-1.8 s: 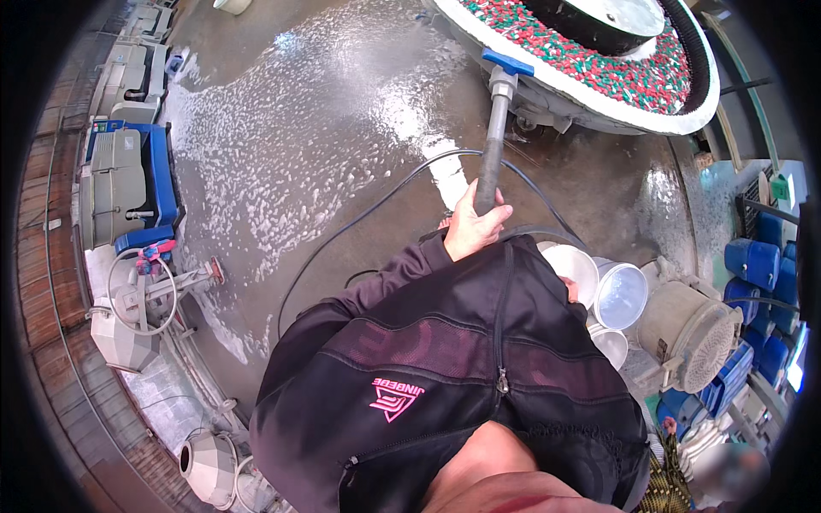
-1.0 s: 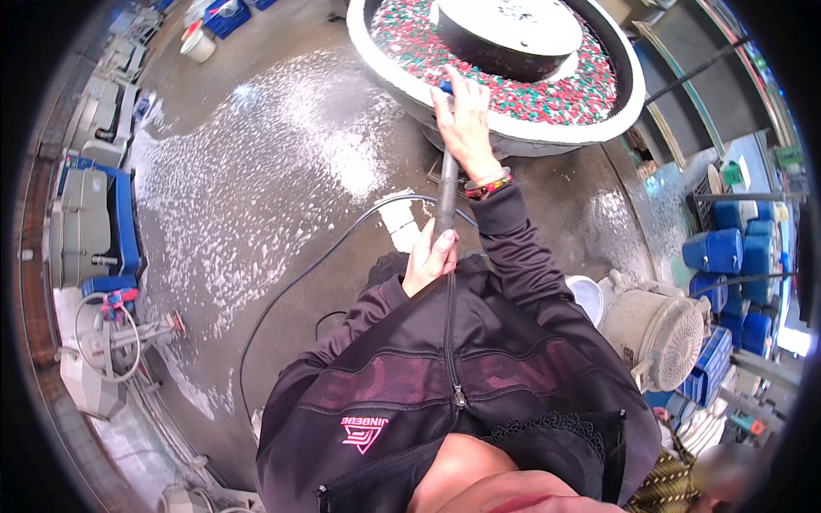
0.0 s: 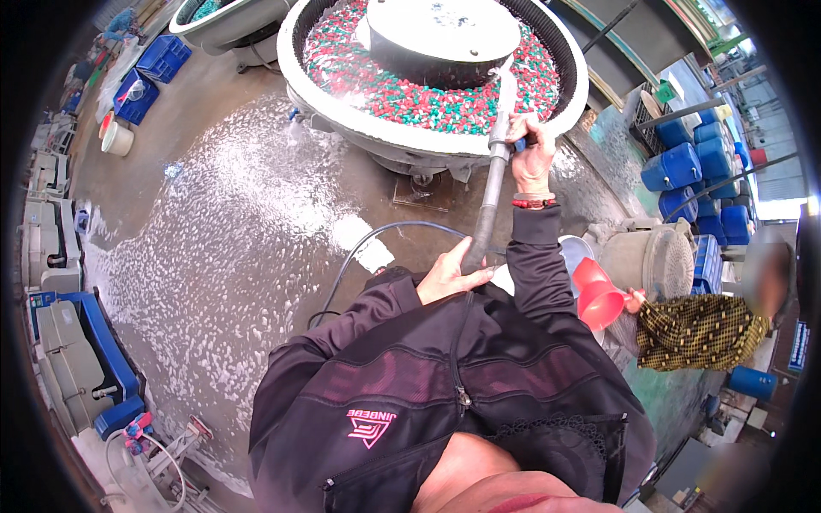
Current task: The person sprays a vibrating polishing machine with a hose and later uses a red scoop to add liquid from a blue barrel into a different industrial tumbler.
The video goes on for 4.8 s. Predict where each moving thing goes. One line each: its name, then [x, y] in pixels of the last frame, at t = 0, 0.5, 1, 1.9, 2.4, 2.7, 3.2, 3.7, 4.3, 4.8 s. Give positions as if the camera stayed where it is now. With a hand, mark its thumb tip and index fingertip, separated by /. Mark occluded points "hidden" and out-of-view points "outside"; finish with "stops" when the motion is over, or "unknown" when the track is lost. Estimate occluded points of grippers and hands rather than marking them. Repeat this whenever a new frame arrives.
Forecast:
grey hose with blue valve: [490, 203] [491, 197] [490, 189] [437, 168] [420, 156] [419, 148] [423, 146] [452, 144] [460, 130] [454, 131]
left hand: [493, 273]/[481, 260] [498, 260]/[490, 248] [506, 243]/[494, 239] [467, 221]/[455, 216] [446, 196]/[439, 196] [432, 183]/[436, 189] [436, 177]/[435, 182] [456, 170]/[453, 178] [480, 163]/[473, 161] [480, 158]/[472, 158]
right hand: [533, 120]/[522, 133] [522, 125]/[512, 130] [502, 116]/[492, 125] [428, 89]/[423, 103] [405, 85]/[402, 93] [407, 82]/[405, 90] [415, 87]/[410, 87] [459, 97]/[457, 107] [450, 81]/[449, 92] [432, 85]/[443, 71]

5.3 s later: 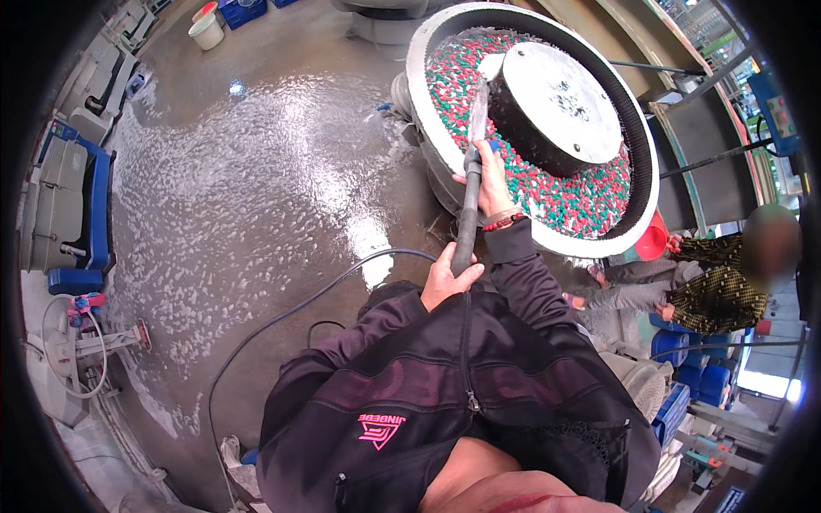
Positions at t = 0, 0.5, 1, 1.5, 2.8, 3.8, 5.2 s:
grey hose with blue valve: [470, 212] [466, 204] [482, 221] [511, 245] [533, 261] [456, 214] [418, 172]
left hand: [481, 267]/[471, 260] [470, 261]/[462, 252] [487, 273]/[479, 263] [507, 292]/[501, 284] [534, 306]/[527, 300] [457, 260]/[453, 256] [411, 210]/[406, 208]
right hand: [480, 141]/[479, 145] [483, 133]/[479, 136] [500, 159]/[498, 164] [539, 193]/[532, 195] [555, 224]/[556, 207] [475, 167]/[480, 146] [442, 132]/[451, 117]

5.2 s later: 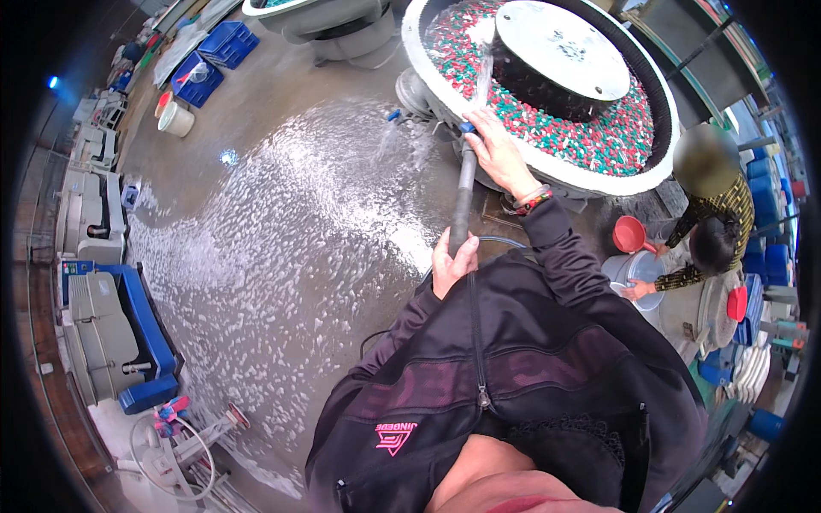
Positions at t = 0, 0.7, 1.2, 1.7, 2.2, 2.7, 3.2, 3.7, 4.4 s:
grey hose with blue valve: [464, 191] [473, 172] [460, 171] [477, 160] [514, 142] [544, 137] [547, 146] [545, 158] [547, 146]
left hand: [476, 238]/[469, 236] [481, 208]/[477, 208] [459, 206]/[469, 212] [492, 202]/[483, 201] [512, 172]/[527, 182] [554, 165]/[560, 175] [569, 178]/[564, 182] [560, 189]/[563, 194] [563, 171]/[565, 176]
right hand: [468, 136]/[470, 116] [481, 127]/[482, 114] [462, 129]/[462, 116] [480, 120]/[482, 103] [507, 102]/[508, 87] [533, 102]/[532, 89] [539, 110]/[537, 98] [533, 120]/[530, 108] [534, 112]/[532, 103]

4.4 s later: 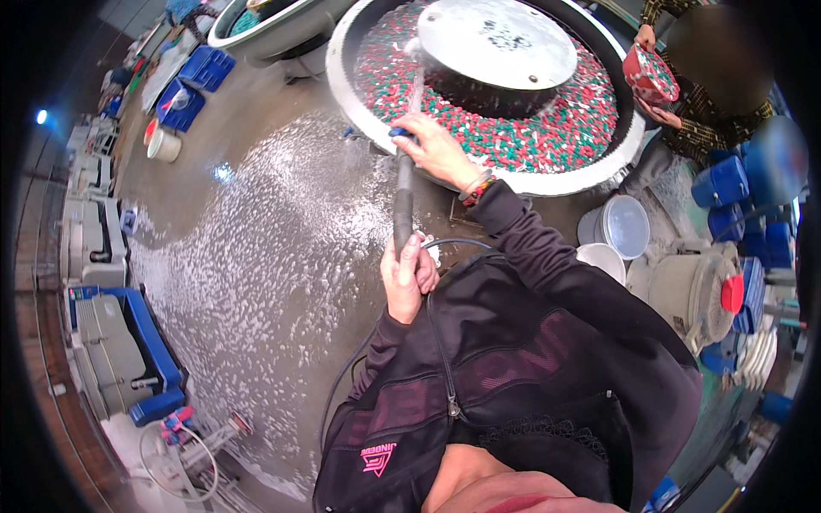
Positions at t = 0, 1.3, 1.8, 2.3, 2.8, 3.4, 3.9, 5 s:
grey hose with blue valve: [404, 192] [464, 171] [379, 209] [193, 440] [188, 447] [179, 311] [165, 246] [169, 268]
left hand: [411, 236]/[422, 238] [483, 199]/[477, 198] [406, 248]/[414, 246] [165, 463]/[178, 466] [169, 477]/[172, 473] [147, 314]/[151, 310] [165, 258]/[171, 261] [167, 256]/[172, 255]
right hand: [398, 141]/[400, 125] [436, 110]/[444, 105] [343, 159]/[330, 141] [370, 283]/[361, 268] [321, 302]/[312, 293] [214, 223]/[205, 215] [187, 196]/[185, 189] [157, 273]/[163, 274]

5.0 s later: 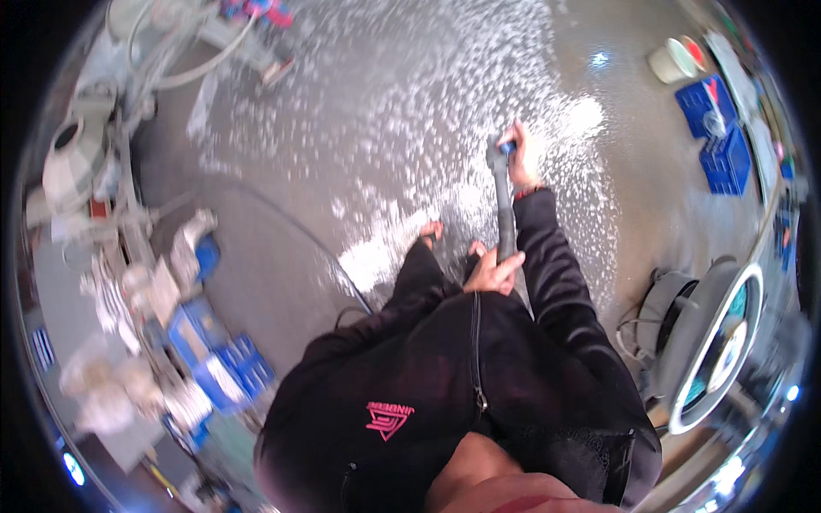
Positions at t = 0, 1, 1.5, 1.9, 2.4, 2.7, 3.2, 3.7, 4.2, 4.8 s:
grey hose with blue valve: [504, 209] [449, 265] [410, 183] [349, 147] [339, 79] [333, 76] [269, 137] [226, 160] [193, 152] [177, 156]
left hand: [521, 257]/[517, 262] [472, 280]/[486, 289] [425, 202]/[439, 218] [355, 165]/[370, 177] [347, 98]/[363, 111] [337, 83]/[345, 96] [275, 132]/[275, 137] [216, 162]/[224, 165] [196, 151]/[198, 155] [185, 157]/[189, 159]
right hand: [516, 123]/[507, 141] [401, 230]/[406, 229] [377, 140]/[385, 141] [322, 106]/[330, 105] [321, 45]/[325, 45] [324, 47]/[328, 48] [255, 125]/[261, 127] [217, 142]/[224, 141] [183, 141]/[190, 139] [161, 153]/[165, 150]

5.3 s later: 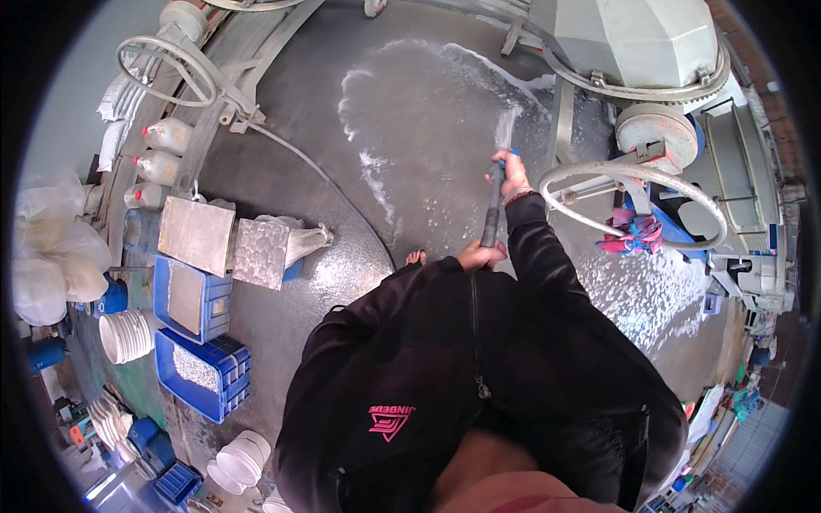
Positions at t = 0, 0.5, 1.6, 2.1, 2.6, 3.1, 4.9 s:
grey hose with blue valve: [493, 212] [503, 206] [450, 181] [432, 217] [439, 194] [457, 186] [639, 358]
left hand: [506, 252]/[506, 248] [509, 252]/[511, 250] [477, 213]/[476, 213] [477, 233]/[478, 234] [467, 221]/[469, 228] [477, 229]/[475, 227] [628, 367]/[625, 357]
right hand: [495, 154]/[498, 155] [508, 160]/[508, 162] [422, 138]/[426, 137] [392, 185]/[387, 173] [408, 156]/[403, 134] [449, 133]/[448, 125] [667, 461]/[670, 475]

